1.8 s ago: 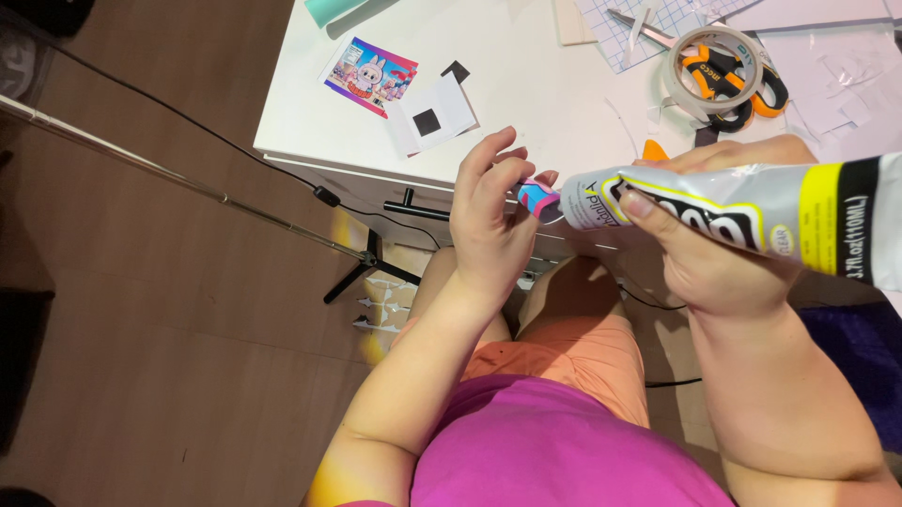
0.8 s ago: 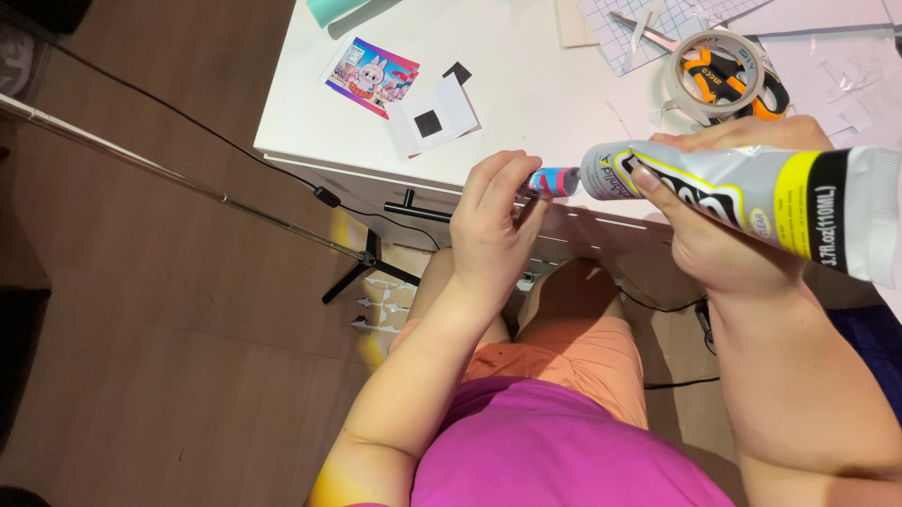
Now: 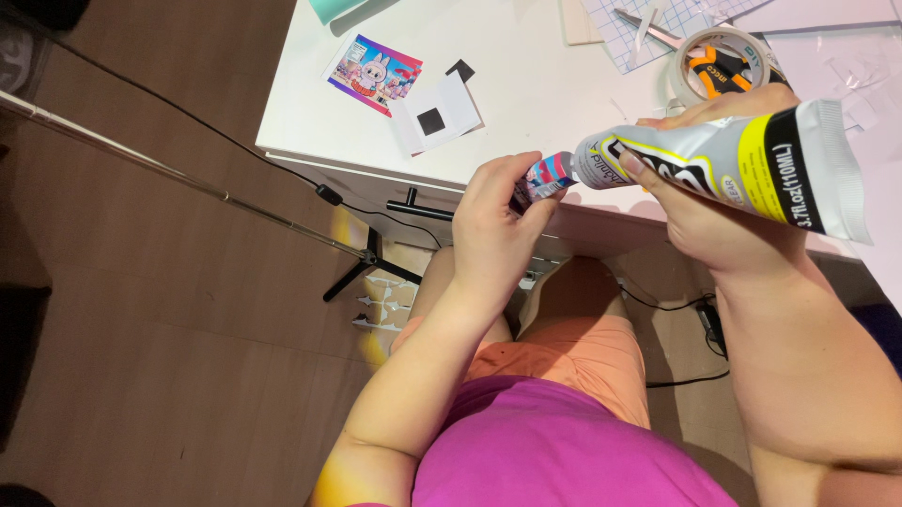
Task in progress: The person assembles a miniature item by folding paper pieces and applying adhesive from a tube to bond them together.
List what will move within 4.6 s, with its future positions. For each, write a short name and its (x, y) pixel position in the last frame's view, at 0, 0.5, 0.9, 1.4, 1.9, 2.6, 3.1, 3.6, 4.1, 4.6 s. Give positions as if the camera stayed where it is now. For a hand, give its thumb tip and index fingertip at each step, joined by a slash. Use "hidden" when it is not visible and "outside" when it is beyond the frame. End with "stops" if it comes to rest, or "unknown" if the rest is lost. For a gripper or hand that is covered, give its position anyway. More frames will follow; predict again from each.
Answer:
silver E7000 glue tube: (719, 166) (721, 147) (728, 142) (734, 152) (752, 216) (758, 221) (759, 200) (758, 170) (750, 149) (771, 101)
small folded colorful paper packet: (545, 179) (557, 184) (562, 191) (553, 194) (542, 189) (552, 201) (558, 184) (562, 186) (568, 195) (562, 188)
left hand: (556, 193)/(540, 158) (582, 202)/(563, 167) (584, 209)/(572, 171) (580, 217)/(569, 164) (560, 189)/(558, 161) (532, 184)/(546, 166) (538, 195)/(547, 158) (579, 210)/(569, 167) (584, 222)/(581, 174) (571, 208)/(572, 161)
right hand: (622, 143)/(653, 152) (628, 126)/(666, 127) (626, 121)/(672, 107) (617, 140)/(677, 122) (622, 189)/(655, 192) (639, 195)/(699, 218) (670, 182)/(677, 150) (670, 143)/(676, 127) (650, 121)/(690, 123) (741, 108)/(783, 55)

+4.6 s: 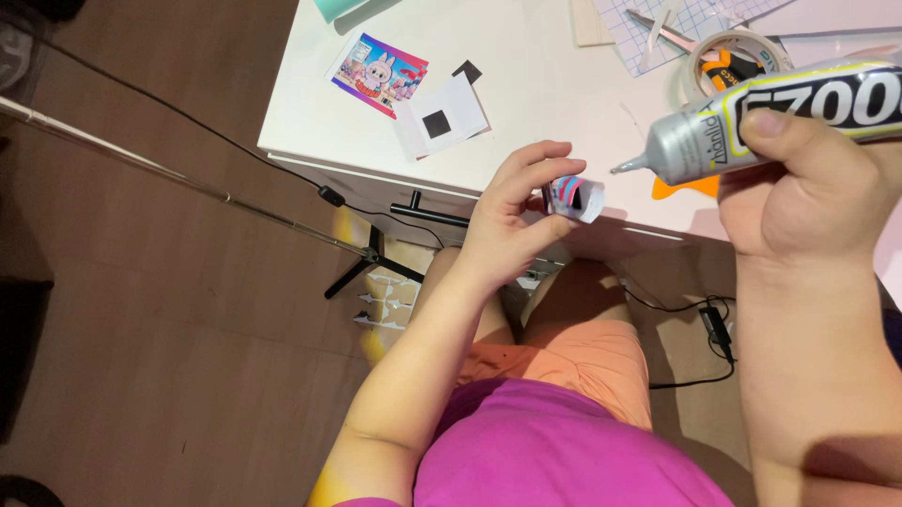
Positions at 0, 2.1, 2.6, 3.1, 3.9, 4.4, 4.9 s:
silver E7000 glue tube: (789, 115) (738, 146) (722, 164) (668, 100) (613, 97) stops
small folded colorful paper packet: (569, 197) (522, 59) stops
printed paper wrapper with black square on its white back: (440, 118) (440, 118) (440, 118) (440, 118) (440, 118) (473, 179) (499, 191)
right hand: (757, 121)/(803, 67) (751, 152)/(728, 125) (738, 122)/(733, 124) (675, 122)/(693, 72) (475, 77)/(449, 88) (486, 203)/(490, 199) (513, 217)/(525, 200)

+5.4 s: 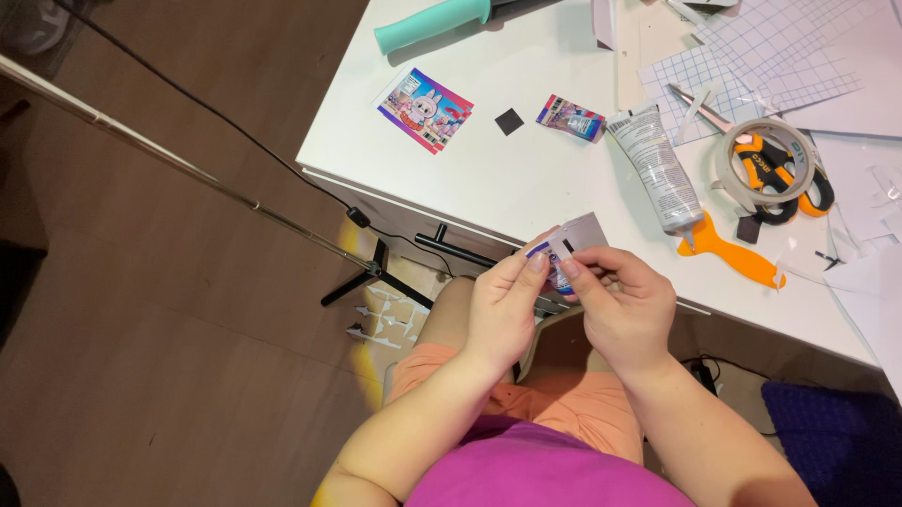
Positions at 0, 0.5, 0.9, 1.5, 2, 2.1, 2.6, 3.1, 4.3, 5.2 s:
printed paper wrapper with black square on its white back: (567, 251) (571, 252) (571, 254) (576, 258) (586, 265) (581, 269) (580, 278) (587, 271) (585, 293) (562, 253)
left hand: (543, 257)/(555, 233) (559, 251)/(548, 224) (560, 249)/(523, 214) (529, 237)/(502, 199) (499, 271)/(439, 204) (540, 280)/(474, 208) (563, 274)/(499, 203) (557, 269)/(491, 202) (550, 278)/(504, 217) (564, 291)/(515, 230)
right hand: (567, 263)/(576, 255) (572, 265)/(583, 258) (572, 264)/(582, 261) (578, 268)/(589, 265) (582, 276)/(597, 273) (577, 281)/(591, 278) (571, 287)/(585, 286) (585, 281)/(630, 265) (575, 298)/(624, 213) (580, 288)/(578, 283)

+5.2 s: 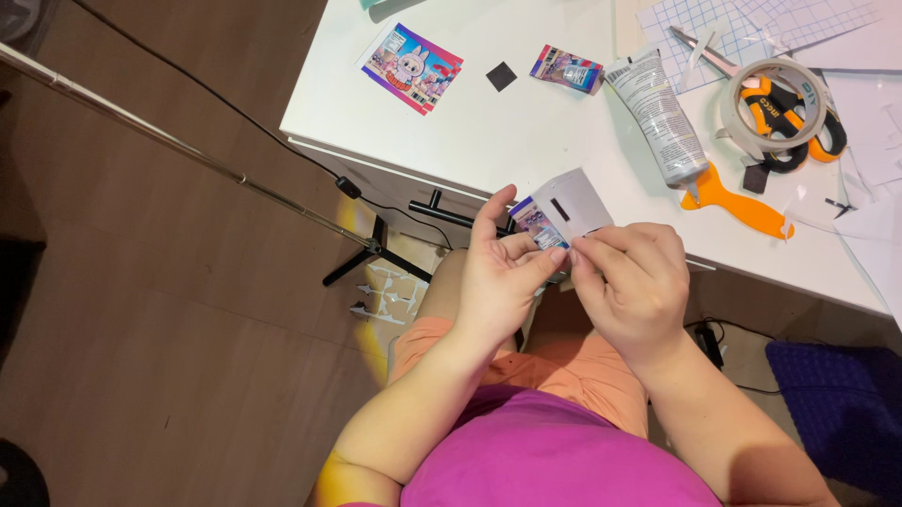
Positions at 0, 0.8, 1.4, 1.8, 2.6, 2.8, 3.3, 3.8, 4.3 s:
printed paper wrapper with black square on its white back: (560, 211) (561, 212) (582, 218) (593, 233) (595, 252) (593, 252) (590, 249) (590, 258) (597, 256)
left hand: (562, 251)/(511, 192) (552, 250)/(515, 200) (557, 251)/(532, 211) (573, 264)/(556, 225) (578, 242)/(573, 231) (581, 245)/(574, 231) (584, 255)/(573, 232) (580, 257)/(584, 237) (591, 262)/(595, 240)
right hand: (579, 246)/(576, 241) (579, 238)/(577, 243) (626, 219)/(630, 228) (806, 151)/(816, 117) (628, 256)/(629, 243) (615, 259)/(620, 243) (599, 256)/(603, 244) (602, 268)/(599, 246) (613, 268)/(606, 248)

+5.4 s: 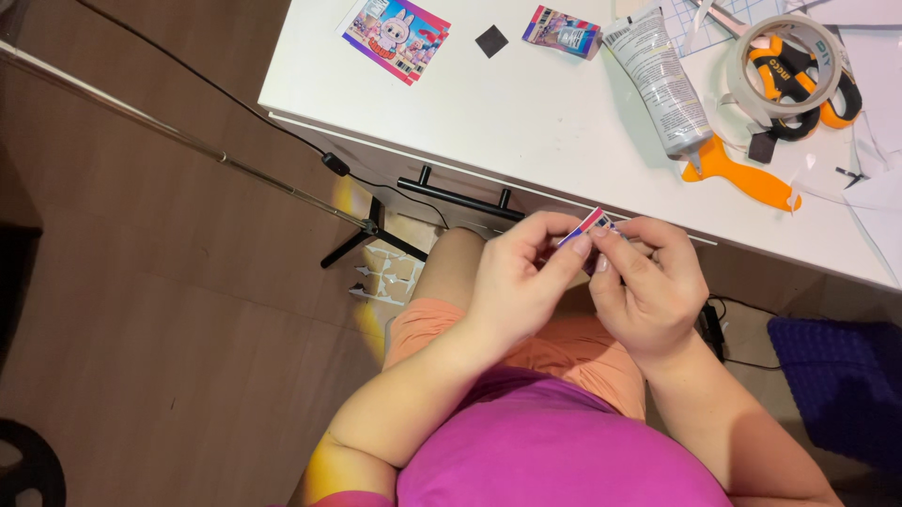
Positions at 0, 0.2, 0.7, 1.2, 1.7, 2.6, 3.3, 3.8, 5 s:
printed paper wrapper with black square on its white back: (591, 239) (596, 261) (598, 245) (595, 246) (594, 242) (593, 248) (589, 247) (594, 249) (595, 260)
left hand: (588, 239)/(593, 227) (575, 225)/(577, 223) (566, 225)/(564, 220) (561, 227)/(559, 221) (556, 225)/(555, 221) (553, 236)/(552, 231) (548, 234)/(549, 229) (554, 243)/(554, 237) (554, 244)/(556, 240)
right hand: (608, 251)/(600, 233) (592, 266)/(600, 235) (612, 262)/(627, 225) (619, 263)/(623, 234) (605, 261)/(627, 220) (626, 264)/(623, 248) (609, 272)/(625, 233) (616, 257)/(633, 230) (629, 267)/(627, 262)

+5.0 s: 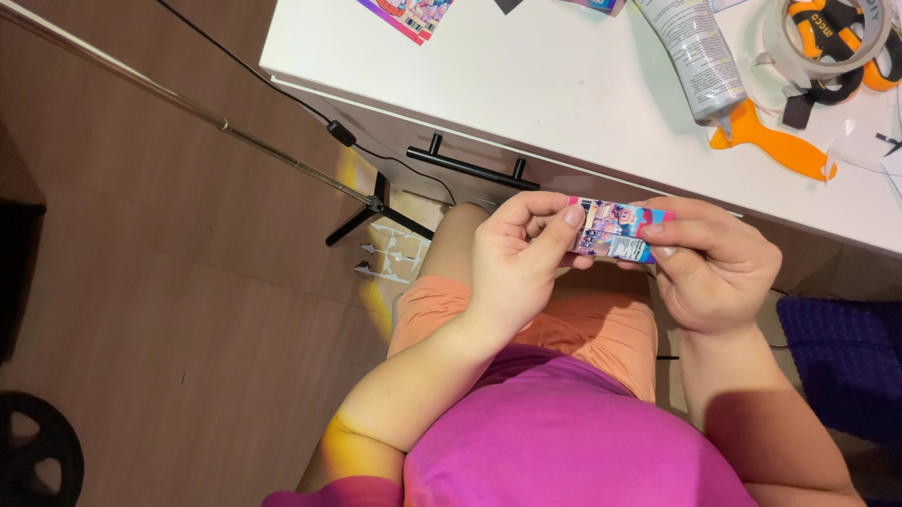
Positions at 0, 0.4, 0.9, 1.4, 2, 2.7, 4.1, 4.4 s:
printed paper wrapper with black square on its white back: (617, 231) (619, 232) (623, 230) (617, 234) (636, 227) (649, 182) (624, 308) (630, 268)
left hand: (575, 214)/(576, 210) (574, 213)/(577, 208) (584, 213)/(585, 201) (611, 235)/(611, 212) (601, 224)/(590, 217) (605, 212)/(600, 207) (577, 277)/(596, 272) (586, 270)/(589, 271)
right hand: (652, 238)/(651, 233) (658, 239)/(648, 238) (677, 250)/(653, 229) (642, 236)/(682, 182) (632, 228)/(676, 156) (621, 212)/(681, 114) (623, 279)/(605, 278) (602, 288)/(597, 271)

